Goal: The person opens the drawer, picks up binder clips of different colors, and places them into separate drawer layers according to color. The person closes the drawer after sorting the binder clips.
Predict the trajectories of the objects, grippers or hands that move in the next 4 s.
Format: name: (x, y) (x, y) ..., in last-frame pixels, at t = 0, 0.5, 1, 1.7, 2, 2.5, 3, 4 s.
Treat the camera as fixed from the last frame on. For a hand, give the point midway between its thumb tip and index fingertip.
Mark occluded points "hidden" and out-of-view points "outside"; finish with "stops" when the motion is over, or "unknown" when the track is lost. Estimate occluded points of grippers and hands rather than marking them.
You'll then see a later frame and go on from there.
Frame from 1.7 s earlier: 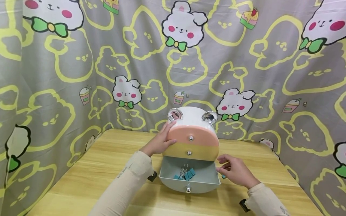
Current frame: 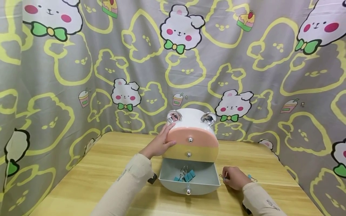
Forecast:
small teal binder clip: (223, 176) (225, 175) (226, 171) (223, 166) (219, 165) (216, 165) (209, 178) hidden
left hand: (176, 133) (175, 133) (175, 133) (175, 133) (175, 133) (174, 134) (172, 134) (162, 164)
right hand: (225, 181) (227, 179) (226, 174) (224, 169) (222, 168) (218, 168) (215, 167) (219, 168)

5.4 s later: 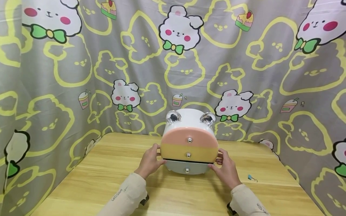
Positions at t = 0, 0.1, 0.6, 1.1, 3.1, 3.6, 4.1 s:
left hand: (164, 157) (164, 157) (164, 156) (164, 157) (163, 171) (163, 171) unknown
right hand: (214, 158) (214, 158) (214, 158) (215, 161) (250, 186) (256, 193) unknown

